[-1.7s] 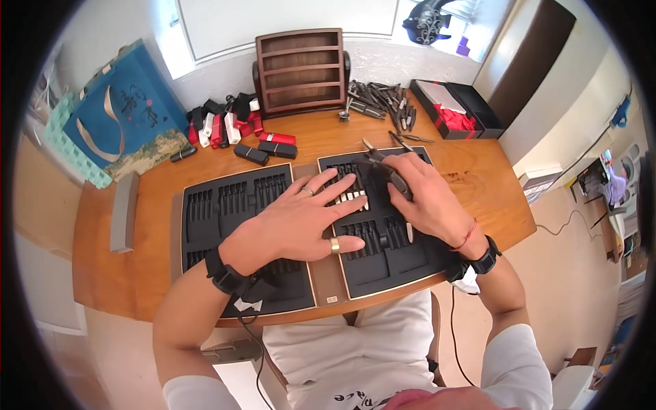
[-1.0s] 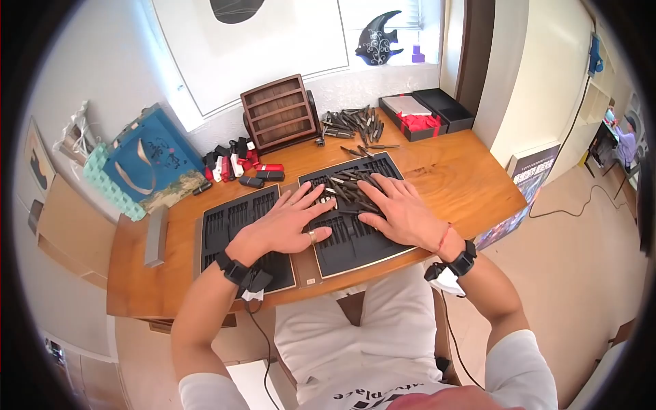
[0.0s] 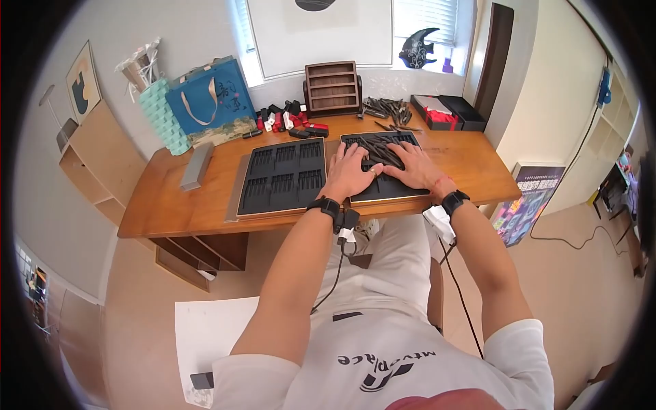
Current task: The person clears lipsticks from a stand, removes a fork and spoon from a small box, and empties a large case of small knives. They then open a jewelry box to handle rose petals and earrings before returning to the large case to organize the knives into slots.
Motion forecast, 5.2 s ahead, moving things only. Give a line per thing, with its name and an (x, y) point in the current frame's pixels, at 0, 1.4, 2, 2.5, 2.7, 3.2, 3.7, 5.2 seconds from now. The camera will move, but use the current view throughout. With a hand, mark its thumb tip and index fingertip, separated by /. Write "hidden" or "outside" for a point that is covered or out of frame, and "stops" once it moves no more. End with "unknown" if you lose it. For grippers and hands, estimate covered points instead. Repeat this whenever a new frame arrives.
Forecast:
left hand: (381, 168)/(364, 154) (374, 165)/(365, 153) (374, 165)/(365, 153) (371, 164)/(365, 153) (370, 164)/(366, 154) (355, 149)/(355, 144) (339, 166)/(340, 162) (351, 181)/(351, 171)
right hand: (387, 169)/(390, 146) (392, 160)/(390, 148) (396, 155)/(392, 148) (401, 154)/(396, 148) (399, 154)/(396, 147) (406, 139)/(406, 135) (347, 163)/(351, 165) (363, 189)/(364, 186)

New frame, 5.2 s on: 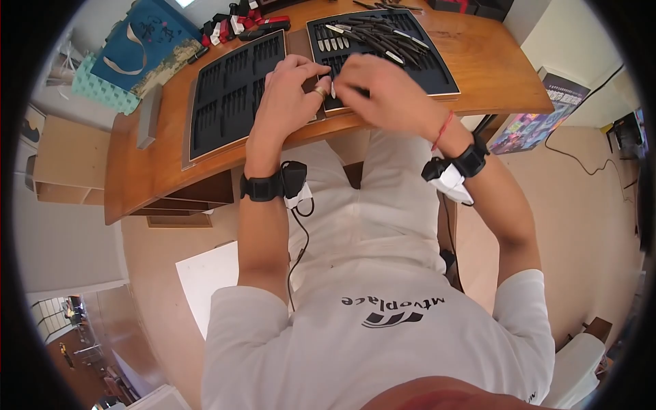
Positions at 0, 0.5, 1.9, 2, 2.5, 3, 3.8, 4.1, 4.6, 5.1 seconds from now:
small dark-handled knife: hidden hidden (337, 48) (333, 49) (340, 66) (348, 87) stops
left hand: (325, 81)/(324, 67) (322, 80)/(321, 70) (334, 88)/(330, 69) (334, 90)/(329, 70) (331, 86)/(327, 68) (334, 84)/(335, 63) (330, 79)/(329, 69) (332, 80)/(332, 69) (317, 88)/(317, 77) (228, 119)/(245, 115)
right hand: (341, 93)/(344, 88) (335, 33)/(343, 29) (354, 48)/(344, 37) (348, 47)/(341, 40) (360, 68)/(341, 51) (360, 94)/(345, 70) (356, 101)/(352, 80) (358, 114)/(348, 92) (348, 123)/(337, 99) (390, 125)/(391, 119)

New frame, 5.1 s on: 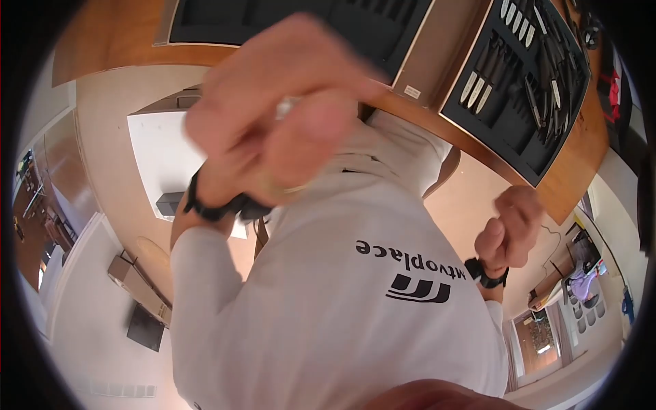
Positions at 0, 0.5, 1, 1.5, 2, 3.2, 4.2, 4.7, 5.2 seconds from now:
left hand: (332, 105)/(362, 76) (272, 205)/(279, 196) (279, 187)/(272, 190) (265, 168)/(272, 168) (327, 168)/(323, 161) (535, 68)/(556, 59) unknown
right hand: (489, 215)/(494, 201) (443, 229)/(439, 230) (453, 223)/(451, 230) (438, 228)/(428, 219) (431, 204)/(430, 202) (546, 109)/(551, 118) unknown

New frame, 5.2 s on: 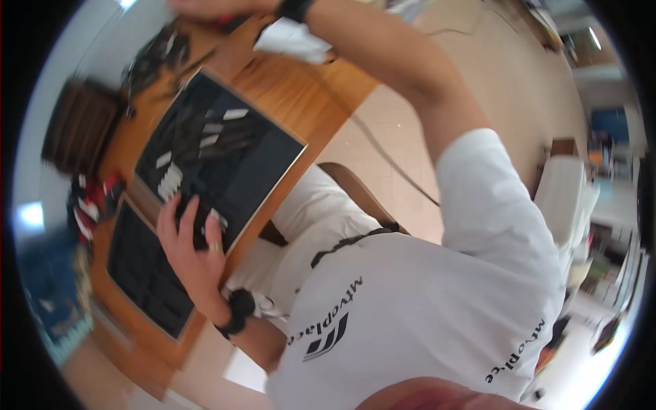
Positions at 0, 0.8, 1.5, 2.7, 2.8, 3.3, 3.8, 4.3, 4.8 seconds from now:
small dark-handled knife: hidden hidden hidden hidden (233, 156) (233, 156) (233, 156) (233, 156) (217, 172)
right hand: (168, 4)/(178, 0) (154, 154)/(176, 130) (209, 172)/(204, 157) (215, 216)/(197, 210) (221, 225)/(201, 216) (239, 228)/(222, 219) (240, 226)/(225, 211) (243, 226)/(225, 213) (235, 170)/(213, 168)

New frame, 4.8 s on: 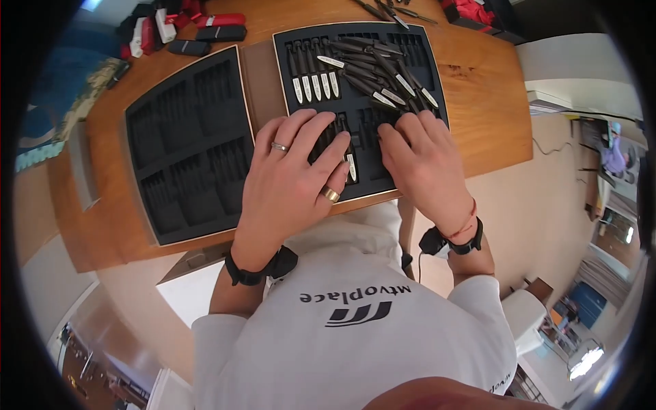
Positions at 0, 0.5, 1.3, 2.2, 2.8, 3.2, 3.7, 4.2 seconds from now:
small dark-handled knife: (388, 137) (372, 141) (367, 152) stops
small dark-handled knife: hidden hidden hidden (396, 138) (383, 146) (379, 130) stops
left hand: (338, 166)/(342, 139) (335, 165)/(336, 131) (347, 179)/(354, 144) (342, 126)/(369, 116) (325, 147)/(351, 138) (332, 150)/(358, 138) (330, 154)/(353, 144) (341, 167)/(358, 144)
right hand: (398, 146)/(387, 128) (383, 165)/(376, 151) (392, 160)/(396, 139) (392, 143)/(397, 139) (381, 167)/(391, 149) (377, 144)/(388, 139) (375, 144)/(387, 143) (379, 152)/(379, 139)

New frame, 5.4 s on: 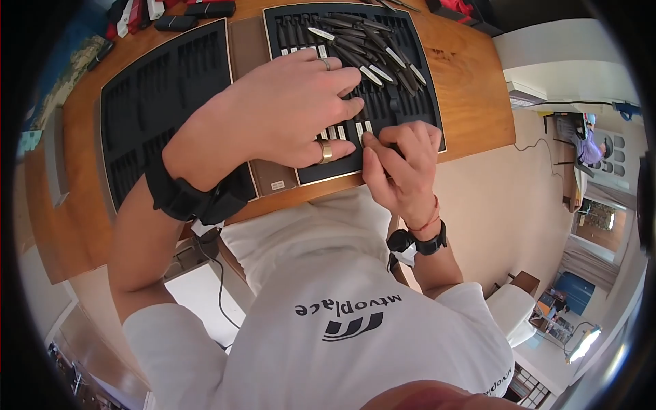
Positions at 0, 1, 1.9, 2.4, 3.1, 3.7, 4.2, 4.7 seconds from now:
small dark-handled knife: hidden (374, 72) (399, 122) (384, 108) (382, 117) stops
left hand: (338, 145)/(350, 106) (344, 134)/(356, 109) (344, 118)/(366, 87) (343, 108)/(366, 78) (350, 148)/(377, 108) (353, 150)/(372, 110) (359, 160)/(377, 116) (361, 153)/(378, 114)
right hand: (368, 152)/(368, 140) (384, 95)/(388, 85) (401, 136)/(413, 136) (398, 138)/(391, 117) (381, 155)/(388, 134) (383, 163)/(386, 148) (379, 159)/(386, 137) (380, 162)/(392, 137)

